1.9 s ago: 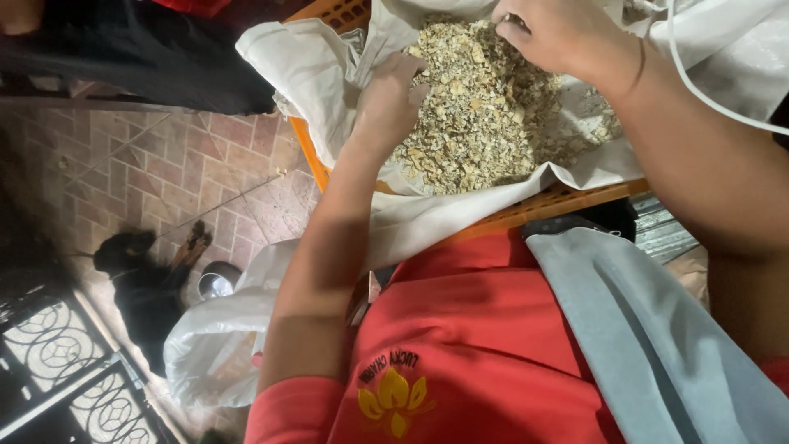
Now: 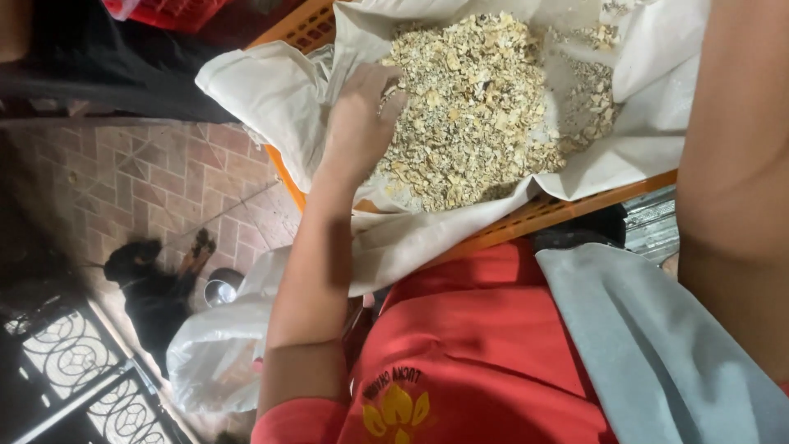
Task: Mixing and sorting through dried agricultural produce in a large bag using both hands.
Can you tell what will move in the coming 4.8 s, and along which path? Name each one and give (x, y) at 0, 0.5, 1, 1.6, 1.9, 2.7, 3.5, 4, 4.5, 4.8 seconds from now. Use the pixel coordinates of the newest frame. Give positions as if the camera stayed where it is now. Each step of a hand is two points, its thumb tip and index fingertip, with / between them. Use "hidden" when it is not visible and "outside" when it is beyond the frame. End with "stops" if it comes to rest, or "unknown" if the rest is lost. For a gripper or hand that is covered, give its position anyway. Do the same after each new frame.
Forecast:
pile of dried pale yellow produce flakes: (466, 111) (474, 114) (476, 107) (471, 113) (471, 118) (480, 118) stops
left hand: (400, 97)/(401, 77) (440, 117)/(432, 91) (435, 108)/(420, 72) (406, 69)/(388, 14) (465, 155)/(451, 48) (406, 111)/(425, 86) (434, 111)/(424, 47) (398, 117)/(436, 109) (448, 84)/(422, 104) (448, 82)/(427, 94)

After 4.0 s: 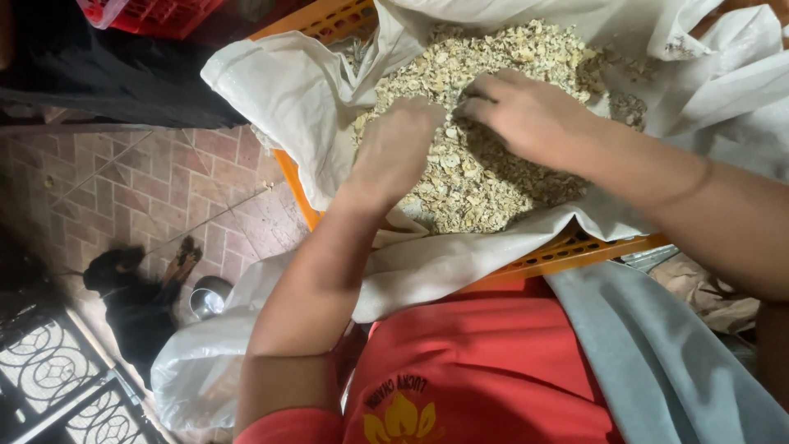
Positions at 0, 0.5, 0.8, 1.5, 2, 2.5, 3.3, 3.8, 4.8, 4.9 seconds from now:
left hand: (394, 136)/(433, 128) (446, 106)/(420, 125) (446, 104)/(424, 115) (443, 111)/(426, 111) (442, 115)/(437, 109) (448, 119)/(435, 108) (446, 116)/(430, 114) (447, 117)/(426, 117) stops
right hand: (499, 113)/(465, 106) (512, 43)/(549, 64) (536, 48)/(506, 36) (510, 127)/(452, 114) (508, 65)/(525, 82) (493, 72)/(500, 70) (514, 62)/(540, 83) (522, 138)/(456, 98) (520, 83)/(488, 62) (513, 76)/(491, 66)

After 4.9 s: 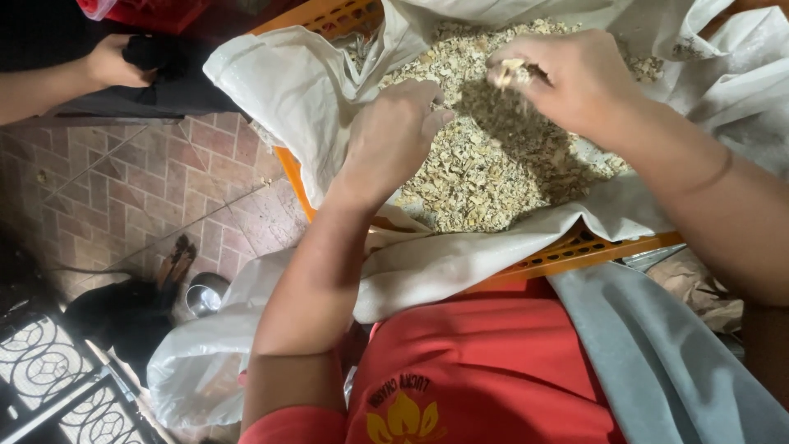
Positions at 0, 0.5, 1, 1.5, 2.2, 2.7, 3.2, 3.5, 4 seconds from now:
left hand: (449, 115)/(429, 118) (450, 113)/(431, 120) (453, 109)/(450, 100) (466, 148)/(480, 148) (403, 120)/(453, 86) (426, 77)/(410, 7) (434, 87)/(414, 6) (431, 96)/(417, 27) (459, 157)/(470, 148)
right hand: (520, 72)/(497, 62) (512, 102)/(487, 102) (534, 68)/(499, 22) (530, 101)/(492, 99) (529, 49)/(511, 21) (534, 34)/(559, 44) (540, 32)/(565, 50) (539, 26)/(548, 22) (520, 132)/(484, 110)

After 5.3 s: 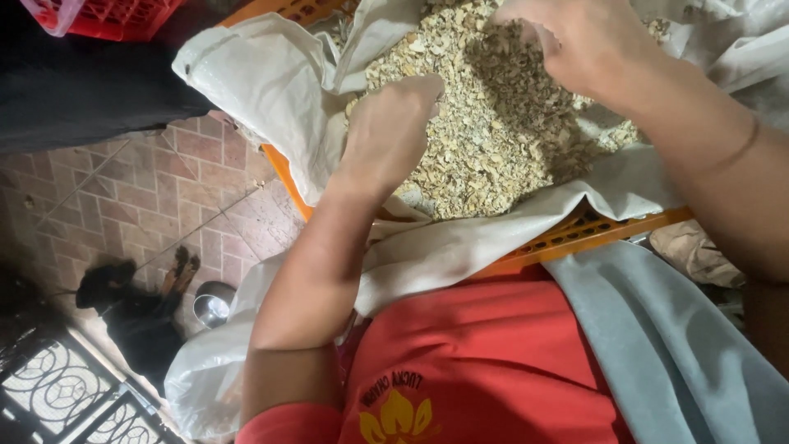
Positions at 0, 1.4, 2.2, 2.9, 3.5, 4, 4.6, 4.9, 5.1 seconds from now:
pile of dried pale yellow produce flakes: (483, 113) (498, 104) (495, 105) (497, 108) (501, 106) (490, 104) stops
left hand: (385, 118)/(423, 116) (440, 97)/(450, 88) (443, 111)/(454, 124) (455, 97)/(446, 112) (453, 83)/(448, 97) (446, 137)/(461, 148) (422, 130)/(462, 89) (427, 176)/(468, 117) (448, 158)/(463, 140)
right hand: (550, 43)/(498, 21) (528, 25)/(513, 28) (514, 86)/(504, 92) (511, 54)/(504, 52) (523, 28)/(525, 39) (542, 96)/(502, 99) (544, 74)/(482, 49) (533, 124)/(487, 96) (512, 124)/(493, 113)

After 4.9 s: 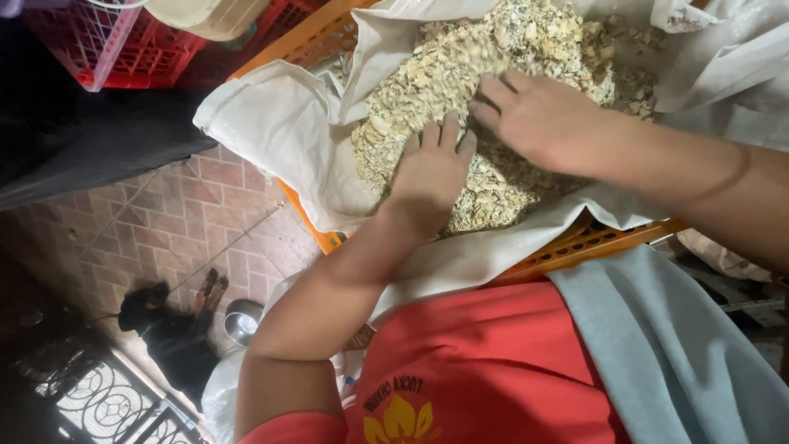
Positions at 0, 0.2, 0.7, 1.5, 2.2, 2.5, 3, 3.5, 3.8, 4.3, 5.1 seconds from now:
left hand: (432, 190)/(469, 131) (451, 172)/(465, 153) (435, 135)/(465, 124) (427, 127)/(456, 115) (441, 106)/(433, 84) (445, 110)/(438, 91) (438, 106)/(436, 88) (455, 176)/(472, 112) (433, 204)/(455, 144) (422, 139)/(445, 127) (412, 123)/(430, 121)
right hand: (532, 133)/(484, 110) (510, 135)/(491, 126) (521, 105)/(494, 95) (502, 76)/(473, 67) (515, 171)/(438, 149) (512, 152)/(462, 154) (507, 119)/(485, 106) (526, 140)/(448, 73) (535, 137)/(467, 119) (511, 113)/(473, 93) (490, 124)/(461, 93)

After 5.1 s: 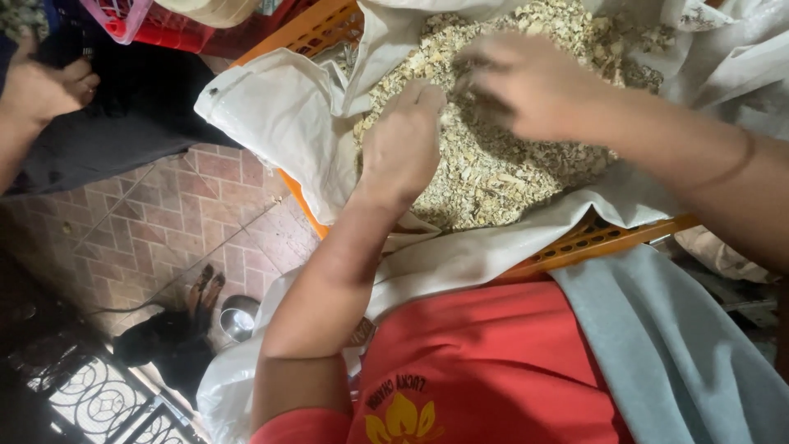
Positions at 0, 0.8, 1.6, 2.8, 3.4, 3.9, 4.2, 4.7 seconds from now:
left hand: (415, 118)/(433, 116) (398, 127)/(432, 105) (413, 121)/(427, 110) (447, 130)/(426, 122) (424, 145)/(429, 127) (449, 154)/(453, 104) (433, 134)/(454, 80) (434, 124)/(441, 112)
right hand: (493, 120)/(464, 88) (516, 123)/(485, 116) (491, 183)/(436, 146) (499, 47)/(486, 49) (600, 63)/(570, 67) (509, 137)/(507, 127) (508, 124)/(496, 94) (521, 113)/(529, 103)

